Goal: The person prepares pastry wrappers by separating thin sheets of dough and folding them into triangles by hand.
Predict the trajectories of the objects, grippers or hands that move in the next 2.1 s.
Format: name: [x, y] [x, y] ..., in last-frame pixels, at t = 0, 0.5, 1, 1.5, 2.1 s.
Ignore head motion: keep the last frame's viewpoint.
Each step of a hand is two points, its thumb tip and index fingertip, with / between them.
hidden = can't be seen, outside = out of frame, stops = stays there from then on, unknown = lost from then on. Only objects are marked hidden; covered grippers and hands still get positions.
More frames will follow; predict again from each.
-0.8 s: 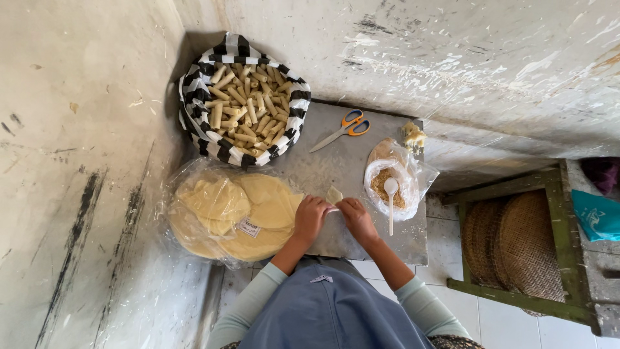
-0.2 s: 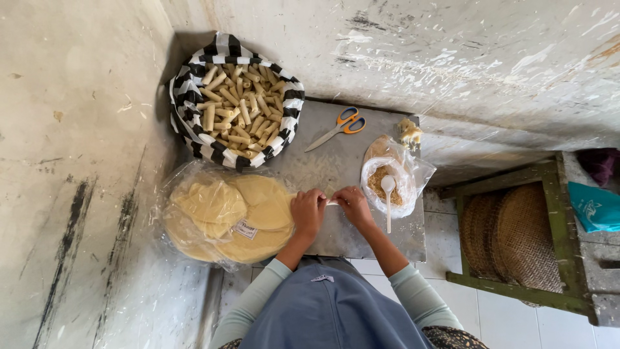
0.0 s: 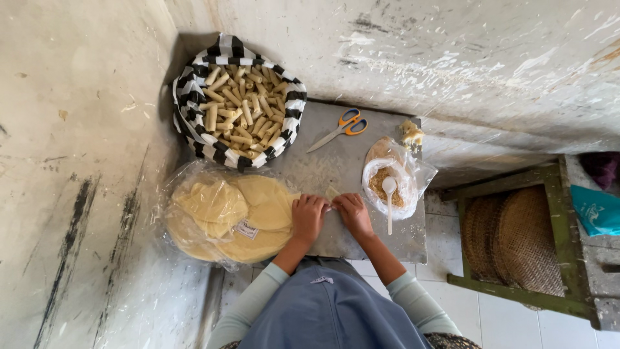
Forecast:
small rolled pastry: [330, 202] [332, 208] [329, 195] [296, 130] hidden
triangular pastry wrapper sheet: hidden hidden [288, 203] [271, 207] [273, 198]
left hand: [327, 205]/[325, 202] [326, 208]/[318, 199] [289, 206]/[279, 195] [263, 221]/[242, 210] [275, 219]/[262, 212]
right hand: [337, 206]/[337, 201] [338, 208]/[335, 205] [344, 201]/[332, 177] [306, 132]/[305, 118] [281, 207]/[280, 200]

